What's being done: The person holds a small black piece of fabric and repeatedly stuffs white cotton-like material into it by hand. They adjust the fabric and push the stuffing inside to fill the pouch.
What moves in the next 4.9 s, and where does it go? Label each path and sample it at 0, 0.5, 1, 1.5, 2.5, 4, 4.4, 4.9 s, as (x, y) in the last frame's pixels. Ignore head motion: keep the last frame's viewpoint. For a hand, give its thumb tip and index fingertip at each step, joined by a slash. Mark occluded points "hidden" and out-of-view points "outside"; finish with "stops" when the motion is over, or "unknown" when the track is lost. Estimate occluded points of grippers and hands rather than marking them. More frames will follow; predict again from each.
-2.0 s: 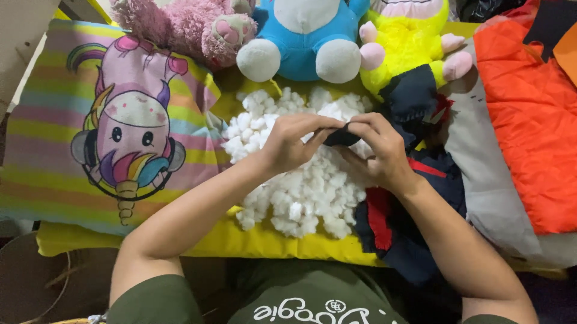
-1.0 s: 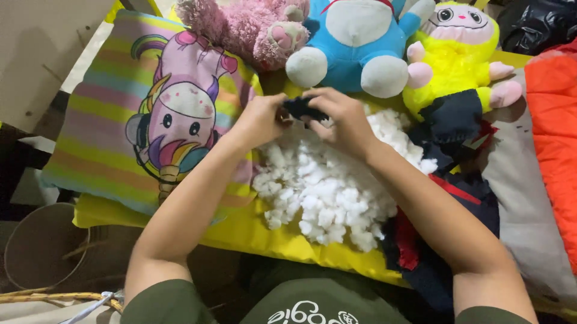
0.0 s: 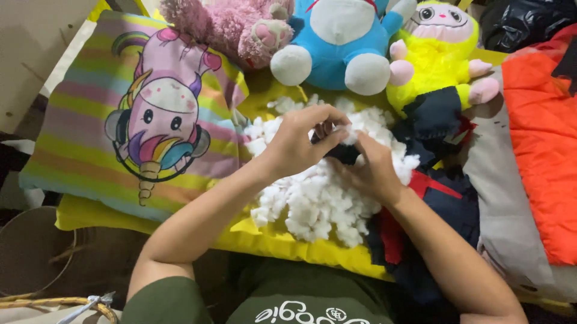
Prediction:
left hand: (344, 133)/(346, 123) (334, 132)/(339, 129) (335, 137)/(336, 134) (334, 141)/(341, 138) (330, 132)/(336, 129) (332, 135)/(338, 135) (330, 136)/(336, 134) (275, 114)/(272, 102)
right hand: (321, 156)/(334, 139) (326, 158)/(343, 138) (328, 157)/(342, 140) (325, 158)/(346, 128) (328, 148)/(335, 142) (328, 152)/(336, 149) (321, 157)/(333, 150) (323, 155)/(337, 154)

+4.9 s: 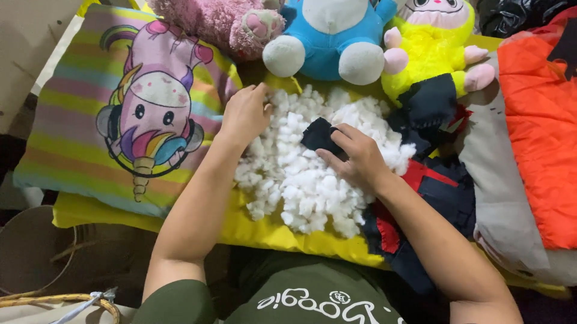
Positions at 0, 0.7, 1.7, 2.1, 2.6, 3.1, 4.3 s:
small black fabric pouch: (323, 138) (373, 104) (341, 142) (342, 147) (339, 141) (339, 146) (354, 140)
left hand: (268, 108)/(265, 96) (317, 118)/(317, 118) (325, 125)/(327, 121) (333, 133)/(334, 138) (333, 143)/(335, 129) (330, 154)/(328, 143) (340, 148)/(346, 121)
right hand: (317, 148)/(331, 146) (367, 113)/(381, 104) (329, 151)/(339, 130) (327, 154)/(341, 124) (359, 151)/(369, 103) (388, 170)/(392, 132) (371, 140)/(369, 138)

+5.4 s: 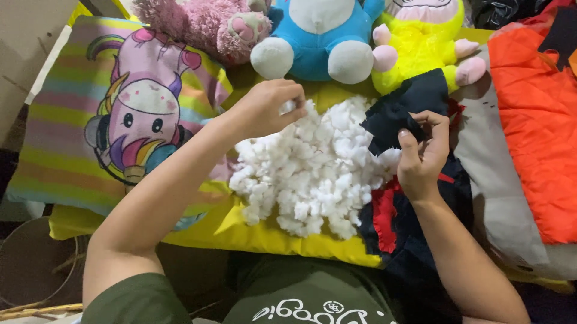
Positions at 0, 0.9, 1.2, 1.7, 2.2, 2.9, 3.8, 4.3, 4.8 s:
small black fabric pouch: (393, 126) (358, 121) (336, 124) (333, 129) (333, 141) (327, 144) (357, 121) (345, 121) (379, 95)
white stuffing tuft: (288, 107) (311, 126) (319, 132) (321, 142) (321, 145) (322, 150) (361, 118) hidden hidden
left hand: (302, 110)/(296, 110) (311, 128)/(317, 116) (314, 138)/(316, 117) (318, 154)/(316, 135) (312, 151)/(311, 142) (310, 153)/(315, 147) (310, 162)/(311, 155) (269, 128)/(286, 111) (269, 104)/(276, 96)
right hand: (403, 129)/(413, 119) (375, 122)/(364, 107) (325, 138)/(327, 117) (322, 147)/(327, 129) (329, 150)/(329, 145) (328, 144)/(326, 146) (356, 117)/(364, 115) (336, 150)/(339, 109) (371, 105)/(389, 85)

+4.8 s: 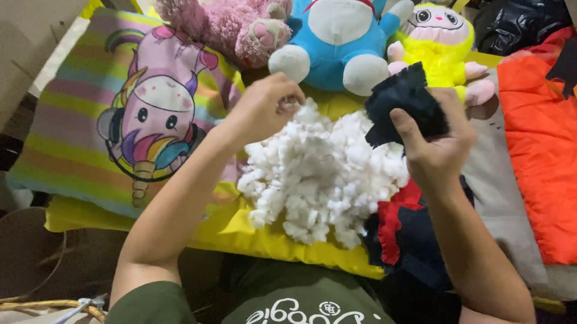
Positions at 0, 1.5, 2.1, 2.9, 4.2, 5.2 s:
small black fabric pouch: (405, 106) (395, 149) (370, 155) (421, 137) (366, 159) (351, 157)
white stuffing tuft: (292, 105) (332, 137) (340, 146) hidden hidden hidden
left hand: (292, 109)/(300, 102) (332, 138)/(336, 131) (334, 154)/(339, 145) (321, 140)/(316, 127) (340, 158)/(348, 157) (323, 133)/(333, 138)
right hand: (396, 115)/(415, 97) (371, 141)/(388, 133) (355, 149)/(367, 131) (401, 130)/(424, 119) (345, 160)/(353, 146) (331, 164)/(342, 148)

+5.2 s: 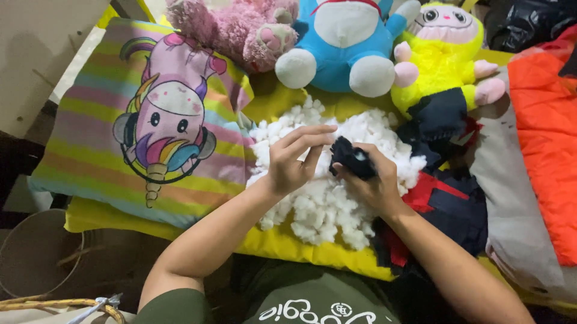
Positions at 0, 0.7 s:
left hand: (324, 135)/(334, 140) (337, 150)/(343, 144)

